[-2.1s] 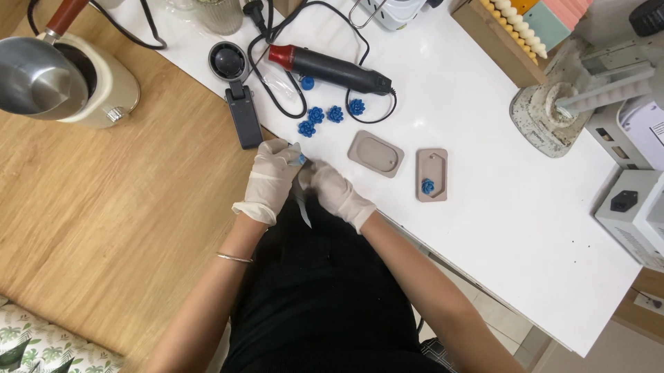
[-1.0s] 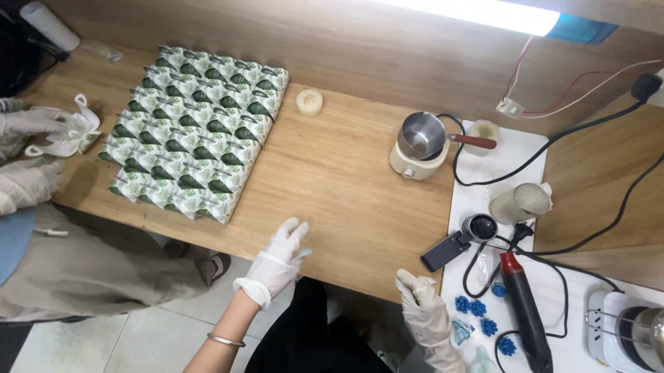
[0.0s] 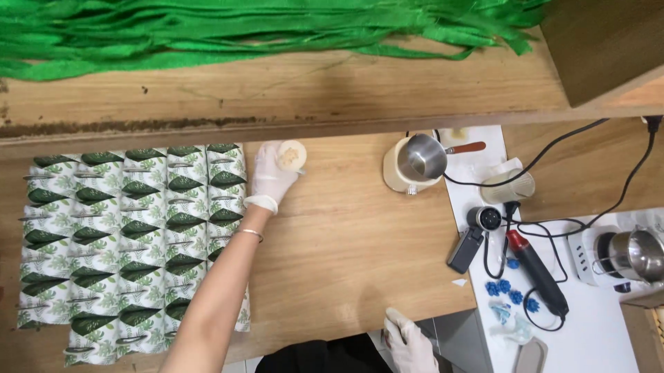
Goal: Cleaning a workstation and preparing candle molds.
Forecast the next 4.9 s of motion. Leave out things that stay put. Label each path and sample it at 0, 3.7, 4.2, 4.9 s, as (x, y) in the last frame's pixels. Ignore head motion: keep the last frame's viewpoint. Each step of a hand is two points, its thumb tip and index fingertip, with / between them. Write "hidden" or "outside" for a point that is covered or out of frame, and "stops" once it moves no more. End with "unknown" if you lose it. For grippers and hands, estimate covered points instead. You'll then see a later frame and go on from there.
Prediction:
right hand: (389, 324)/(392, 314) outside/(462, 361) outside outside

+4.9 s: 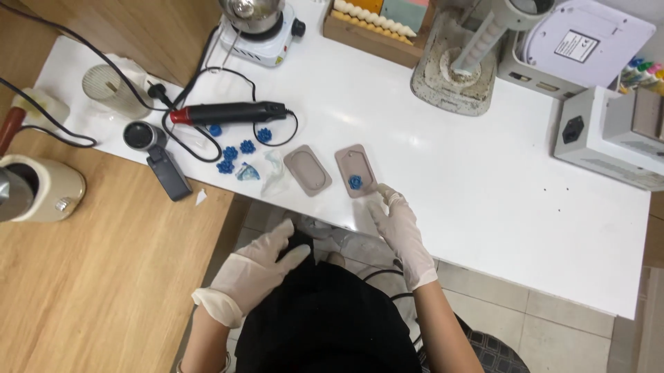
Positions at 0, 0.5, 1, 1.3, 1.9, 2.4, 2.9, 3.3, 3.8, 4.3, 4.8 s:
white electric hot plate: (261, 35) (261, 35) (268, 59) (291, 67) (259, 59) (279, 76) (293, 84) (313, 96) stops
steel melting pot with wire handle: (250, 9) (250, 9) (276, 21) (304, 31) (273, 27) (301, 50) (320, 60) (311, 54) (287, 53) (313, 40) (313, 40)
small metal spoon: hidden (254, 21) (266, 25) (293, 34) (264, 31) (294, 51) (313, 63) (309, 61) (285, 64) (298, 66) (298, 66)
left hand: (300, 253)/(292, 241) (229, 90)/(226, 84) (239, 80)/(241, 73) (262, 84)/(261, 74) (223, 67)/(231, 64) (246, 74)/(255, 73) (225, 58)/(234, 64) (282, 98)/(263, 85) (282, 108)/(272, 121) (287, 117)/(259, 91) (378, 193)/(376, 183)
right hand: (373, 205)/(378, 188) (359, 184)/(371, 177) (344, 146)/(359, 140) (337, 59)/(339, 51) (305, 45)/(303, 43) (329, 64)/(327, 65) (342, 86)/(341, 86) (368, 102)/(373, 99) (331, 112)/(339, 108) (350, 105)/(356, 105) (410, 100)/(412, 95)

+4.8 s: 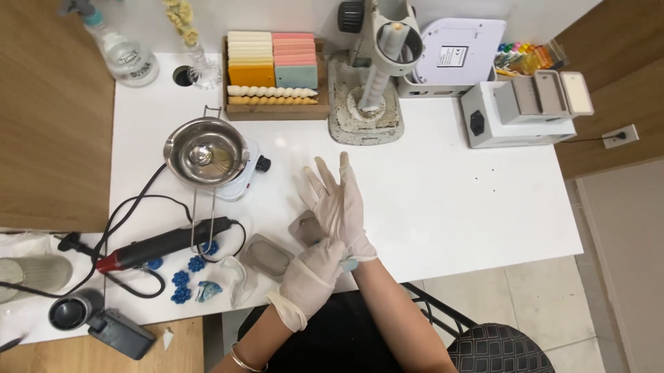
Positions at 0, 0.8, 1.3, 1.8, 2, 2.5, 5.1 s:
small metal spoon: (201, 156) (201, 156) (221, 147) (251, 153) (251, 147) (224, 155) (224, 155)
left hand: (346, 268)/(339, 258) (339, 272)/(342, 265) (295, 283)/(291, 275) (275, 280)/(276, 264) (263, 275)/(264, 262) (243, 298)/(258, 274) unknown
right hand: (343, 169)/(339, 151) (357, 160)/(339, 155) (252, 177)/(252, 153) (259, 149)/(261, 141) (252, 131)/(245, 118) (265, 158)/(267, 143) unknown

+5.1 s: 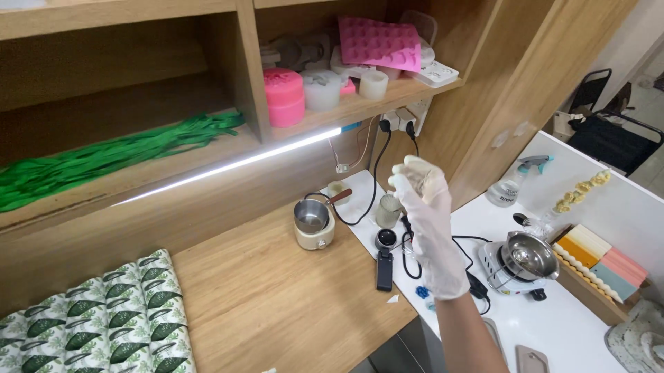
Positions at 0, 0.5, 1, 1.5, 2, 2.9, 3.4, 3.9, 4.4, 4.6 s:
gray shaped silicone mold: hidden hidden outside outside outside outside (390, 180) (502, 248) (587, 244) (577, 251)
right hand: (398, 180)/(403, 166) (348, 101)/(354, 87) (297, 70)/(293, 58) (230, 5)/outside outside (268, 59)/(257, 50) (412, 222)/(416, 206) (519, 271)/(508, 271) (598, 259)/(584, 254) (591, 264)/(578, 261)

